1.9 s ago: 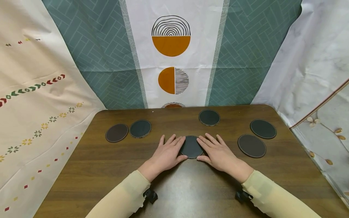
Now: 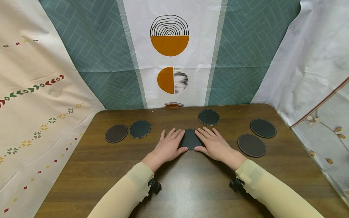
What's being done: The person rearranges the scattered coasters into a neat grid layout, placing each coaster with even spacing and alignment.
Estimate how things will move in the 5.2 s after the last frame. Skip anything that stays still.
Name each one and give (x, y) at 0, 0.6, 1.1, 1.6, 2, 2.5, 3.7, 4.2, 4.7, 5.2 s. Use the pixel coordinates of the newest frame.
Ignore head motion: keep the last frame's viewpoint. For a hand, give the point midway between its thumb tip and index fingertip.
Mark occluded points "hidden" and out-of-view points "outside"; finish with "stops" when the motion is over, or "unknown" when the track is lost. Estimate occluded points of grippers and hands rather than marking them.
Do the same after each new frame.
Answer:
round black coaster: (209, 117) (209, 117) (209, 117) (209, 117) (209, 117) (209, 117) (208, 118) (210, 120) (215, 127) (215, 132)
right hand: (194, 140) (199, 138) (207, 131) unknown

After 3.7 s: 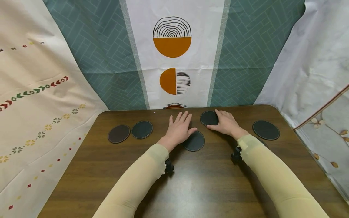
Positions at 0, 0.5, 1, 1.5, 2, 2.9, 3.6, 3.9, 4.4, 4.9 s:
round black coaster: (210, 119) (212, 121) (217, 128) (218, 133) (216, 138) stops
right hand: (211, 118) (213, 121) (218, 127) (218, 134) (216, 138) (217, 140) (216, 140) (214, 140) (205, 139) (192, 139)

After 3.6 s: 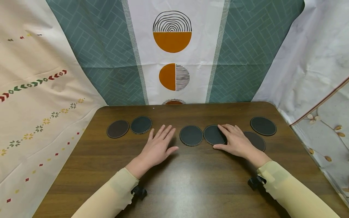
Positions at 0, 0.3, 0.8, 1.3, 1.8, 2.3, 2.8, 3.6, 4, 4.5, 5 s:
round black coaster: (141, 125) (141, 125) (141, 125) (141, 125) (141, 125) (141, 125) (141, 125) (141, 125) (141, 125) (144, 127) (148, 129)
right hand: (215, 136) (213, 135) (204, 134) (191, 135) (177, 135) (168, 133) (159, 131) (155, 129) unknown

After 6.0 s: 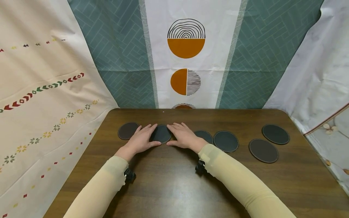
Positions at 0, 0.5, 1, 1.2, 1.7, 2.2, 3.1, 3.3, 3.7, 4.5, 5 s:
round black coaster: (161, 134) (161, 135) (161, 135) (162, 134) (163, 134) (164, 135) (162, 135) (164, 134) (170, 135) (178, 140) (185, 145)
left hand: (157, 134) (157, 134) (156, 134) (157, 134) (158, 134) (159, 134) (158, 134) (160, 134) (165, 134) (174, 140) (181, 145)

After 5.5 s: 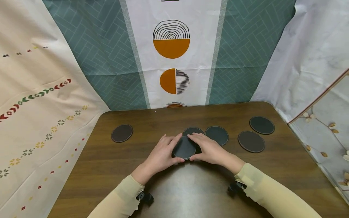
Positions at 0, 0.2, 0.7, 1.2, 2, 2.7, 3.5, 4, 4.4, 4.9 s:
round black coaster: (184, 148) (187, 149) (196, 153) (199, 155) (208, 159) (219, 160) (225, 162) (225, 159) stops
left hand: (181, 148) (185, 149) (193, 153) (198, 156) (206, 160) (217, 160) (222, 162) (222, 160) (223, 159) unknown
right hand: (187, 147) (191, 149) (198, 153) (202, 156) (210, 159) (222, 160) (227, 162) (230, 160) (231, 160) unknown

